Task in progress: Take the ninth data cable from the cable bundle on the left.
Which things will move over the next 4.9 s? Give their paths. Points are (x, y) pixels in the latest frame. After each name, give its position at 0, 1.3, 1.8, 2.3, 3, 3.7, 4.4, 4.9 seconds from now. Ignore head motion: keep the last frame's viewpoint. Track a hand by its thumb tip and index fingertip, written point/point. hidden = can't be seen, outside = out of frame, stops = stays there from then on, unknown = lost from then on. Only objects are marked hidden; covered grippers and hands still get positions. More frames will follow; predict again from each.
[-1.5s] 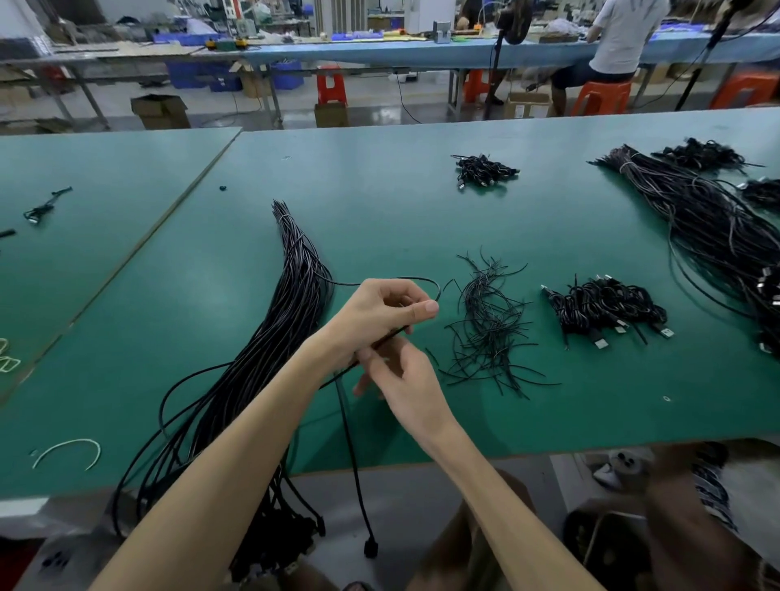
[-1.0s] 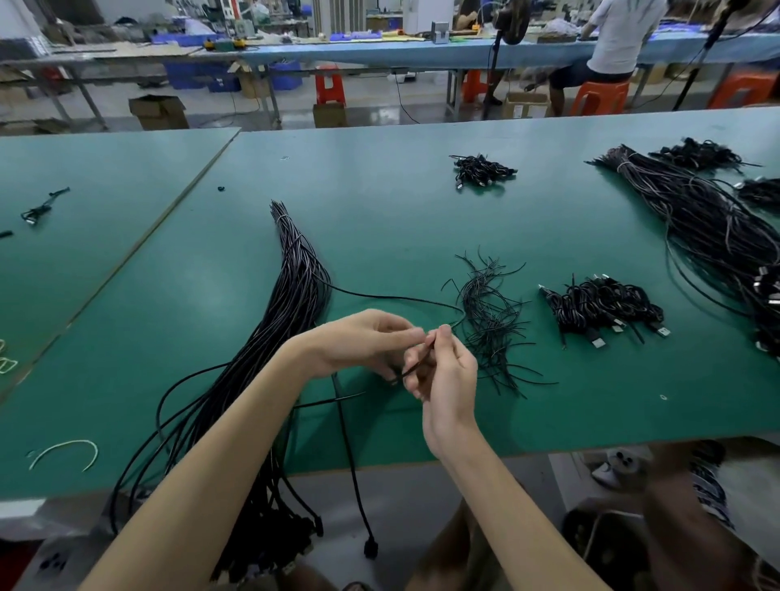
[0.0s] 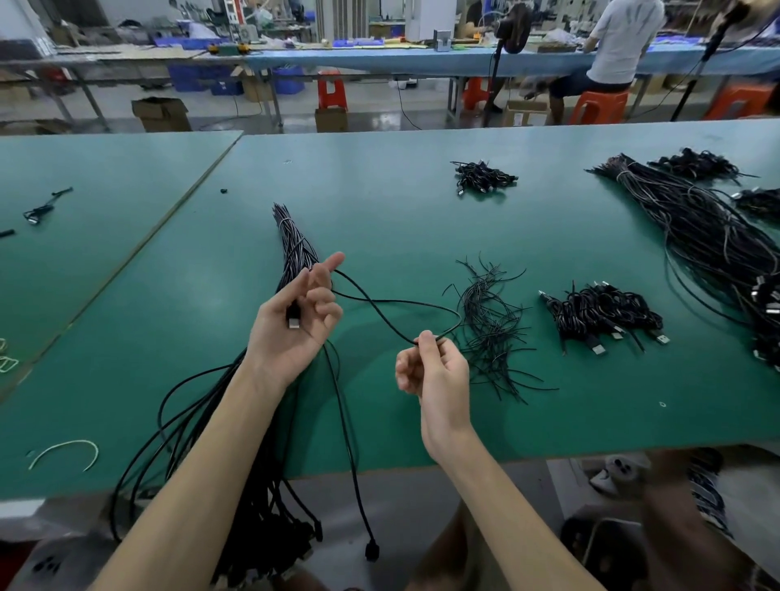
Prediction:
left hand: (317, 278)/(342, 266) (303, 276)/(318, 277) (318, 280)/(336, 273) (313, 284)/(329, 269) (282, 266)/(296, 272) (281, 269)/(301, 275) (291, 280)/(320, 277) (278, 270)/(304, 255)
right hand: (424, 334)/(412, 352) (426, 336)/(412, 347) (403, 341)/(391, 358) (414, 336)/(401, 352) (416, 336)/(409, 339) (440, 341)/(431, 341) (442, 340)/(431, 336) (435, 330)/(414, 337)

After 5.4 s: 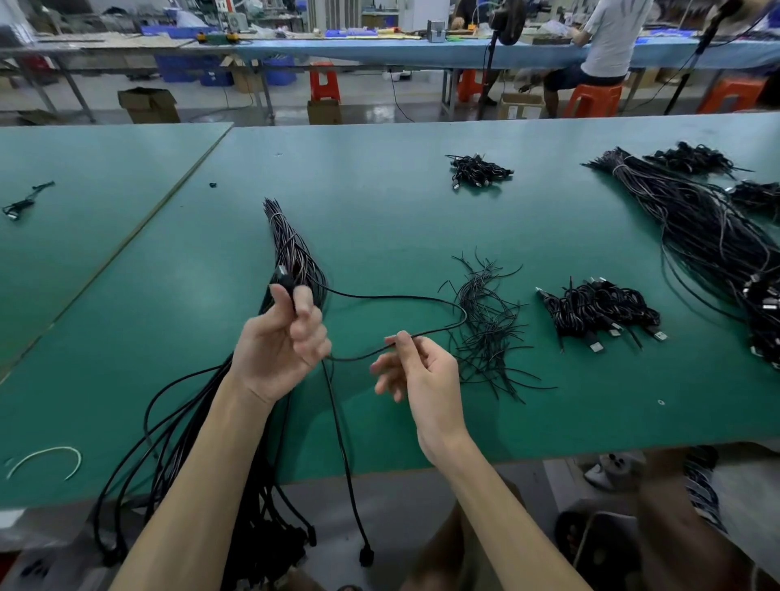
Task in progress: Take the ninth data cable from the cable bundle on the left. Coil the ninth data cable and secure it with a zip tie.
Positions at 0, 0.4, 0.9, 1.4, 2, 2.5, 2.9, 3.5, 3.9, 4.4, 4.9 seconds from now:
black USB data cable: (417, 335) (418, 331) (397, 328) (392, 329) (385, 341) (361, 342) (342, 347) (331, 345) (331, 334) (337, 335) (345, 338)
left hand: (312, 285)/(339, 303) (382, 362)/(386, 405) (379, 318)/(403, 334) (359, 301)/(384, 323) (331, 277)/(371, 294) (304, 273)/(345, 275) (335, 277)/(380, 293) (330, 280)/(373, 301) (298, 274)/(305, 290) (306, 276)/(294, 307) (321, 283)/(310, 310)
right hand: (404, 333)/(387, 352) (410, 334)/(393, 346) (411, 319)/(395, 328) (419, 317)/(373, 335) (428, 328)/(397, 351) (372, 348)/(411, 316) (347, 372)/(339, 355) (348, 382)/(331, 328) (351, 375)/(333, 376) (353, 361)/(368, 346) (380, 340)/(384, 331)

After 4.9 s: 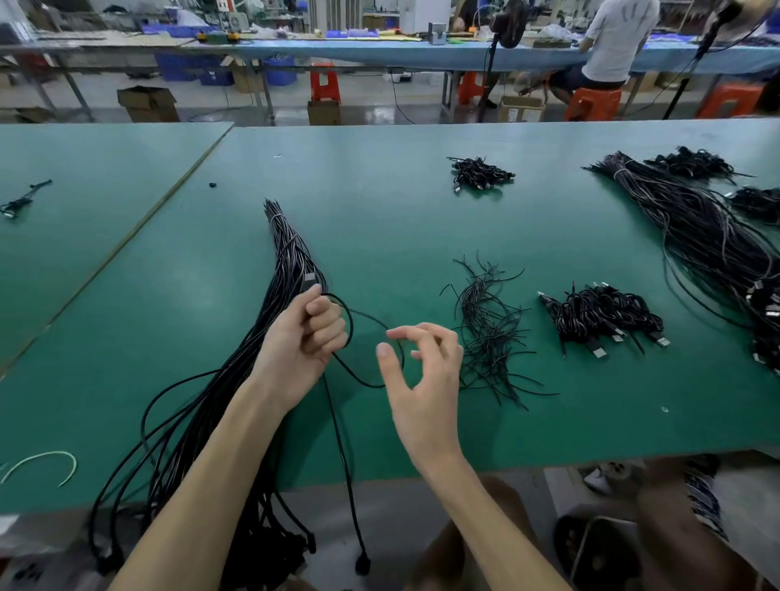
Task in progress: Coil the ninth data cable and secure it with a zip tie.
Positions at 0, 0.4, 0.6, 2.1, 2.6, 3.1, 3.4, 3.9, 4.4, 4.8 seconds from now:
black USB data cable: (346, 342) (352, 346) (364, 345) (341, 338) (342, 334) (351, 336) (367, 335) (374, 337) (362, 328) (342, 328)
left hand: (322, 286)/(311, 314) (328, 284)/(323, 321) (342, 289)/(337, 328) (328, 288)/(367, 299) (318, 285)/(361, 289) (326, 285)/(316, 332) (375, 323)/(358, 372) (377, 330)/(365, 340) (371, 315)/(391, 328) (327, 284)/(352, 311)
right hand: (381, 345)/(386, 336) (346, 369)/(373, 343) (365, 358)/(370, 322) (354, 363)/(353, 379) (365, 355)/(356, 368) (370, 360)/(361, 379) (375, 360)/(368, 355) (392, 355)/(385, 340) (373, 352)/(363, 360) (350, 363)/(346, 365)

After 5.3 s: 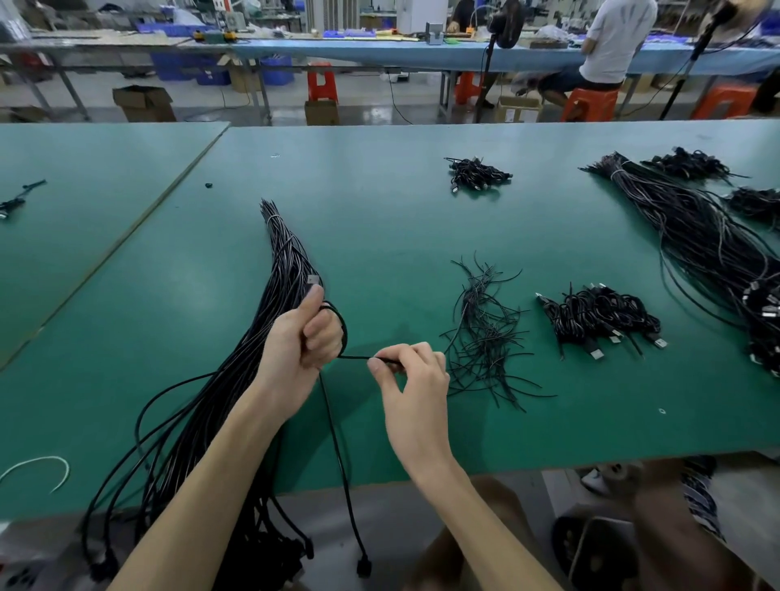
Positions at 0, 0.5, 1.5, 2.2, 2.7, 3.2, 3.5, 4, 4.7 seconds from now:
black USB data cable: (340, 331) (367, 336) (365, 332) (339, 329) (344, 332) (365, 336) (367, 337) (364, 333) (361, 339)
left hand: (322, 286)/(308, 335) (377, 344)/(372, 352) (377, 337)/(386, 348) (322, 290)/(342, 313) (322, 293)/(309, 335) (379, 339)/(375, 372) (376, 345)/(381, 348) (365, 327)/(383, 336) (356, 316)/(383, 326)
right hand: (371, 360)/(372, 360) (396, 355)/(390, 333) (392, 351)/(380, 334) (368, 356)/(362, 360) (362, 358)/(368, 359) (403, 350)/(394, 345) (408, 348)/(404, 341) (378, 356)/(376, 352) (369, 358)/(375, 368)

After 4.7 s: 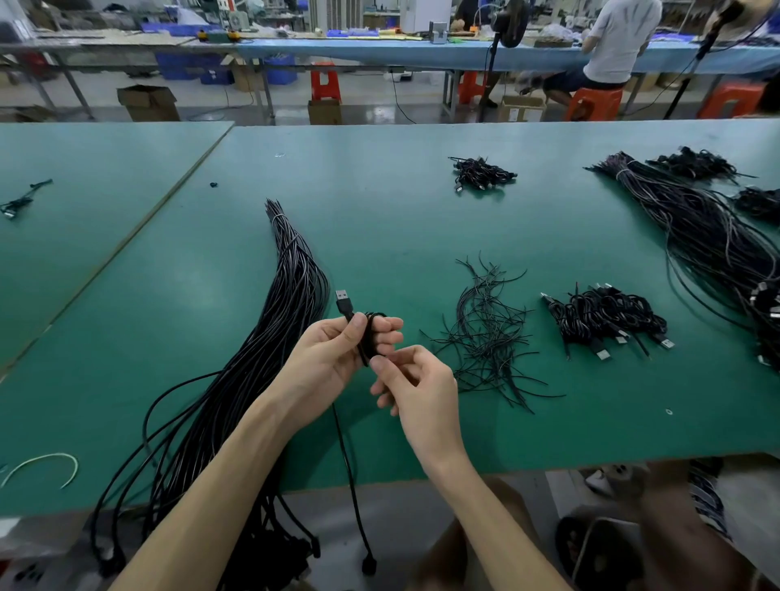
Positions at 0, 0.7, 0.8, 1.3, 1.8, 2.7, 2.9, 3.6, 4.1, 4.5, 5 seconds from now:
black USB data cable: (368, 338) (375, 344) (378, 343) (374, 341) (373, 340) (385, 344) (386, 344) (383, 342) (385, 344) stops
left hand: (363, 314)/(390, 324) (367, 320)/(366, 349) (371, 323)/(371, 350) (368, 320)/(377, 345) (362, 315)/(368, 338) (377, 322)/(382, 355) (381, 325)/(384, 355) (376, 329)/(383, 356) (381, 336)/(387, 342) (387, 346)/(394, 328) (387, 354)/(393, 340)
right hand: (376, 356)/(382, 366) (359, 369)/(365, 344) (365, 367)/(377, 338) (377, 366)/(386, 339) (396, 352)/(389, 328) (408, 345)/(403, 336) (409, 345)/(404, 332) (369, 366)/(398, 317) (385, 363)/(396, 321) (388, 369)/(396, 328) (385, 367)/(388, 327)

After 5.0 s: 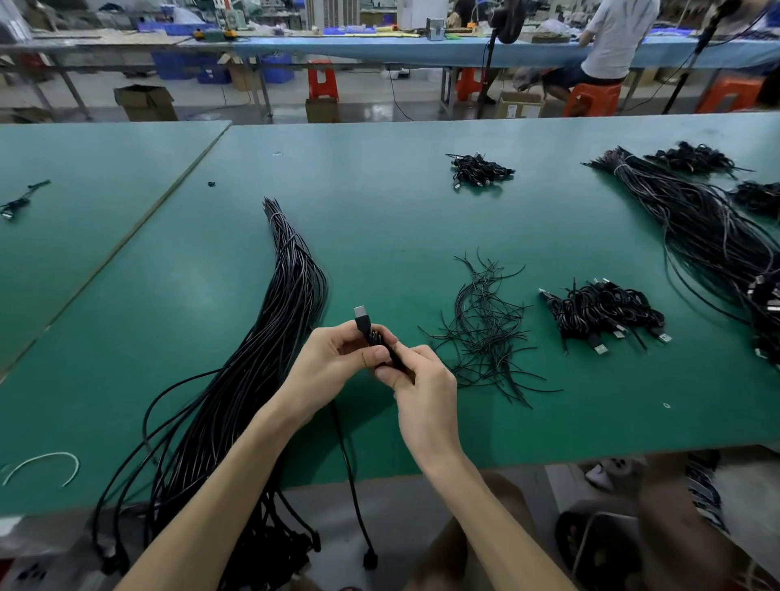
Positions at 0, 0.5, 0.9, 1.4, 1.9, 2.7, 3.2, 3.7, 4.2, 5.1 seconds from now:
black USB data cable: (384, 347) (373, 342) (372, 343) (378, 340) (374, 341) (371, 348) (362, 342) (367, 345) stops
left hand: (384, 352)/(390, 338) (373, 342)/(383, 339) (380, 347)/(382, 349) (387, 349)/(387, 342) (383, 353)/(388, 342) (371, 348)/(377, 345) (363, 335)/(365, 335) (369, 338)/(372, 341) stops
right hand: (383, 365)/(386, 325) (375, 358)/(371, 330) (384, 359)/(371, 360) (393, 356)/(376, 338) (388, 359)/(370, 362) (371, 358)/(377, 340) (434, 350)/(445, 349) (445, 338)/(447, 346) (392, 349)/(386, 343) (430, 359)/(439, 359)

